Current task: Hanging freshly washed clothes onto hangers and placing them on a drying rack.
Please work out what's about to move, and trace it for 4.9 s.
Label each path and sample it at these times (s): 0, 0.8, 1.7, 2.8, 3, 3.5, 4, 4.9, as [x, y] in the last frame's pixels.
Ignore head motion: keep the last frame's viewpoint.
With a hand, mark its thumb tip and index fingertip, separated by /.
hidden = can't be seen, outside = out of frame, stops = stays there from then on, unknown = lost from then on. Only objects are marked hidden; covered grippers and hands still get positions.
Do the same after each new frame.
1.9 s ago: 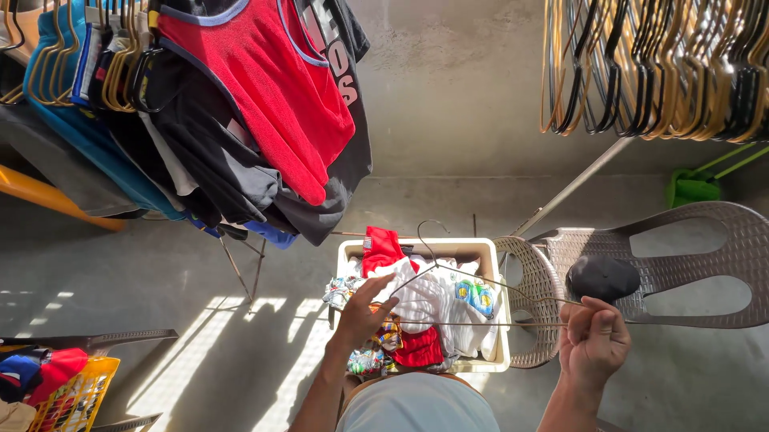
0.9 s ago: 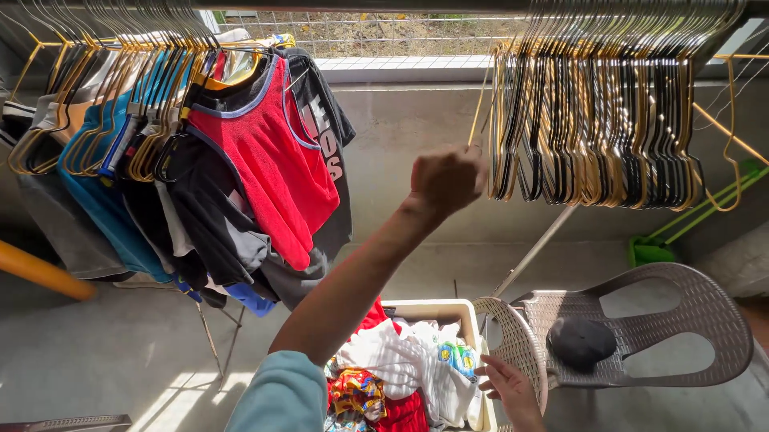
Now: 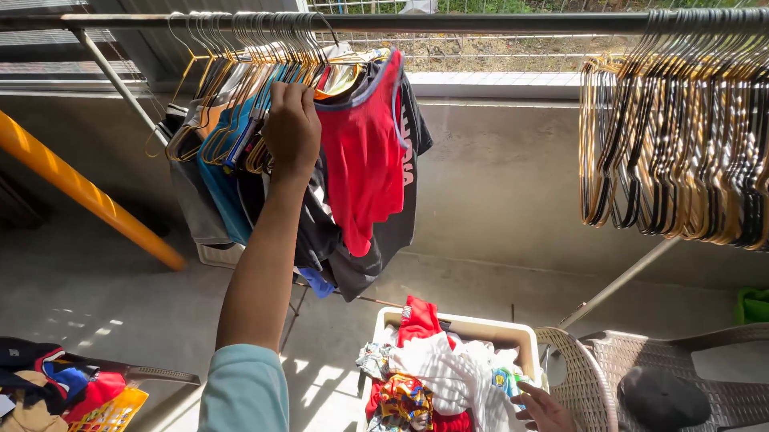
red tank top: [364, 150] [429, 328] [448, 331] [440, 350] [440, 365] [465, 398] stops
black wire hanger: [336, 72] [464, 353] [461, 362] [351, 285] [331, 282] [410, 289] [574, 100] hidden
black T-shirt with white lettering: [406, 162] [406, 162] [406, 162] [406, 162] [406, 162] [406, 162] [406, 162] [356, 163]
left hand: [312, 88]/[307, 96] [405, 381]/[402, 374] [400, 380]/[403, 367] [379, 342]/[382, 336] [392, 340]/[394, 332] [440, 352]/[443, 348] [413, 316]/[414, 294] [308, 123]/[300, 120]
right hand: [527, 398]/[522, 388] [494, 365]/[496, 350] [538, 350]/[536, 349] [481, 374]/[479, 384] [470, 396]/[472, 394] [440, 392]/[440, 360] [560, 202]/[547, 188] [488, 366]/[488, 357]

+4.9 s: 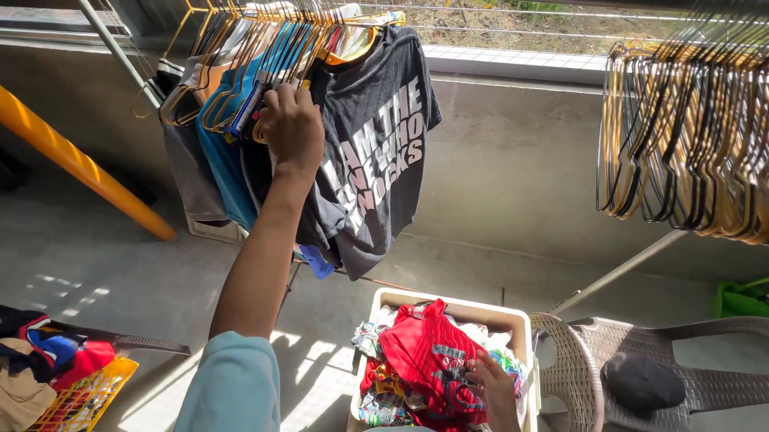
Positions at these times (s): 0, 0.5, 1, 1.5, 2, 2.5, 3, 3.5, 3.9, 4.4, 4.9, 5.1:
black T-shirt with white lettering: [367, 150] [380, 150] [407, 279] [427, 350] [424, 352] [415, 351] [411, 350] [410, 349] [412, 351] [415, 355] [421, 355] [421, 355]
black wire hanger: hidden [364, 44] [417, 240] [433, 326] [443, 334] [430, 336] [418, 337] [407, 339] [396, 331] [439, 349] [499, 352] [488, 351]
left hand: [313, 105]/[304, 100] [338, 94]/[326, 95] [311, 308]/[303, 306] [377, 348]/[374, 347] [386, 326]/[385, 325] [405, 330]/[406, 327] [399, 334]/[404, 338] [369, 323]/[372, 338] [356, 323]/[369, 335] [386, 346]/[390, 350] [391, 345]/[400, 336] [405, 358]/[418, 350]
right hand: [478, 362]/[478, 352] [473, 379]/[468, 372] [513, 357]/[524, 333] [500, 344]/[502, 329] [496, 348]/[497, 341] [473, 351]/[473, 346] [459, 360]/[462, 351] [482, 356]/[483, 349] [484, 353]/[484, 349] [504, 362]/[495, 355] [641, 385]/[623, 382] [593, 362]/[581, 358]

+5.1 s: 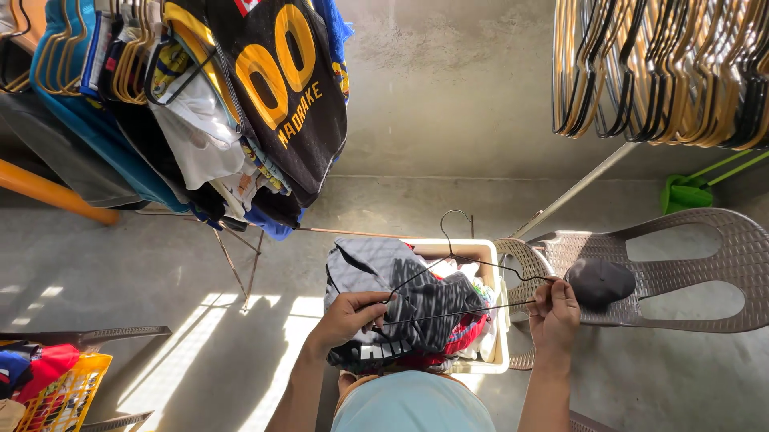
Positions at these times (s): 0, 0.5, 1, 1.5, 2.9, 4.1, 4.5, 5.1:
black wire hanger: [463, 288] outside hidden hidden hidden hidden hidden hidden
black and yellow jersey: [282, 90] [282, 90] [282, 90] [295, 84] [426, 296] [425, 303] [434, 299] [437, 299]
black wire hanger: hidden hidden hidden hidden [467, 278] [425, 329] [465, 292] [450, 281]
left hand: [382, 311]/[394, 300] [413, 85]/[412, 46] [558, 51]/[520, 20] [227, 25]/[208, 9] [433, 388]/[430, 373] [401, 357]/[422, 332] [407, 341]/[413, 327] [399, 306]/[392, 292]
right hand: [562, 281]/[551, 279] [526, 284]/[522, 274] [544, 308]/[538, 298] [547, 308]/[541, 303] [483, 282]/[477, 282] [499, 273]/[485, 259] [527, 263]/[531, 248] [510, 269]/[510, 259]

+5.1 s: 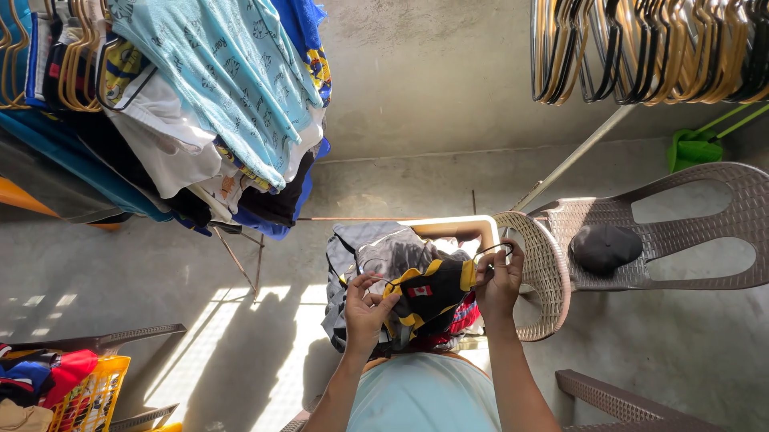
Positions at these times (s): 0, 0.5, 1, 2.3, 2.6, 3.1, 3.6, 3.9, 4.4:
black and yellow jersey: [423, 288] [414, 285] [421, 282] [408, 301] [414, 304] stops
black wire hanger: [445, 266] [434, 273] [425, 280] [342, 237] [347, 218] [401, 147] [530, 5] [560, 24] hidden
light blue patterned tank top: [228, 78] [228, 78] [228, 78] [228, 78] [228, 78] [228, 78] [228, 78] [228, 78] [228, 40]
left hand: [393, 295]/[386, 281] [412, 305]/[413, 297] [389, 305]/[389, 297] [312, 279]/[311, 266] [329, 272]/[327, 259] [368, 224]/[331, 189] [313, 212]/[300, 185] [233, 47]/[193, 12] outside
right hand: [505, 251]/[505, 241] [449, 269]/[463, 255] [495, 248]/[476, 243] [433, 298]/[428, 296] [434, 296]/[441, 262] [430, 241]/[437, 204] [522, 51]/[511, 57] [481, 216]/[473, 210] [484, 287]/[475, 283]

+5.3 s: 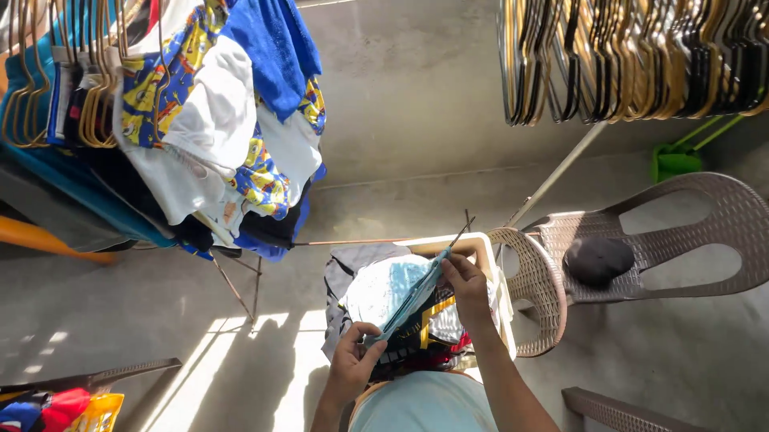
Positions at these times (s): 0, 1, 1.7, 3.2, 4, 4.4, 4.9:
black T-shirt with white lettering: [342, 288] [342, 288] [342, 288] [342, 288] [342, 288] [355, 275] [365, 293]
light blue patterned tank top: [394, 294] [404, 288] [406, 287] [414, 280] [414, 280] [477, 273] [467, 271]
black wire hanger: [433, 270] [441, 282] [396, 301] [409, 162] [477, 66] stops
left hand: [381, 343]/[377, 336] [401, 308]/[404, 299] [370, 305]/[372, 302] [379, 289]/[357, 261] [372, 347]/[357, 324] [399, 357]/[388, 319] [375, 335]/[335, 321]
right hand: [446, 263]/[441, 252] [438, 284]/[435, 284] [489, 270]/[490, 265] [429, 265]/[443, 216] [403, 272]/[405, 223] [459, 322]/[453, 283] [458, 329]/[453, 287]

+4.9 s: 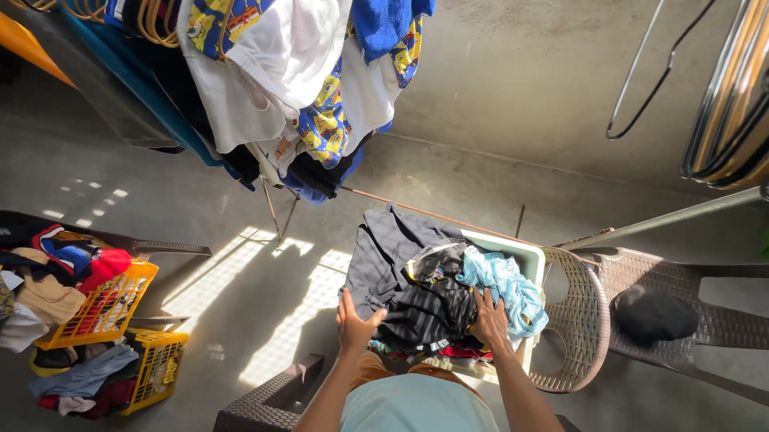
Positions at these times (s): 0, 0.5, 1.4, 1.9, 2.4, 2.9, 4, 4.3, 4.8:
black T-shirt with white lettering: [390, 282] [406, 272] [397, 303] stops
black and yellow jersey: [442, 282] [464, 312] [459, 317] stops
light blue patterned tank top: [505, 288] [496, 312] stops
gold wire hanger: hidden hidden hidden outside [444, 200] [370, 222] [358, 213] [393, 198] outside
white underwear: [294, 50] [294, 50] [294, 50] [317, 80] [405, 298] [499, 259] [462, 372] stops
blue underwear: [387, 26] [387, 26] [387, 26] outside [501, 209] [391, 213] [490, 291] [465, 323] [465, 323]
left hand: [385, 315]/[350, 289] [459, 312]/[436, 278] [313, 36]/outside [328, 34]/[332, 12] [368, 281]/[374, 274] [351, 276]/[353, 269] [333, 273]/[335, 265] [350, 262]/[356, 248] [561, 65]/[575, 19]
right hand: [470, 334]/[478, 291] [483, 380]/[502, 337] [462, 355]/[488, 330] [466, 349]/[492, 340] [416, 294]/[422, 280] [529, 282]/[514, 279] [569, 312]/[563, 300] [477, 322]/[499, 300] [460, 336]/[483, 313]

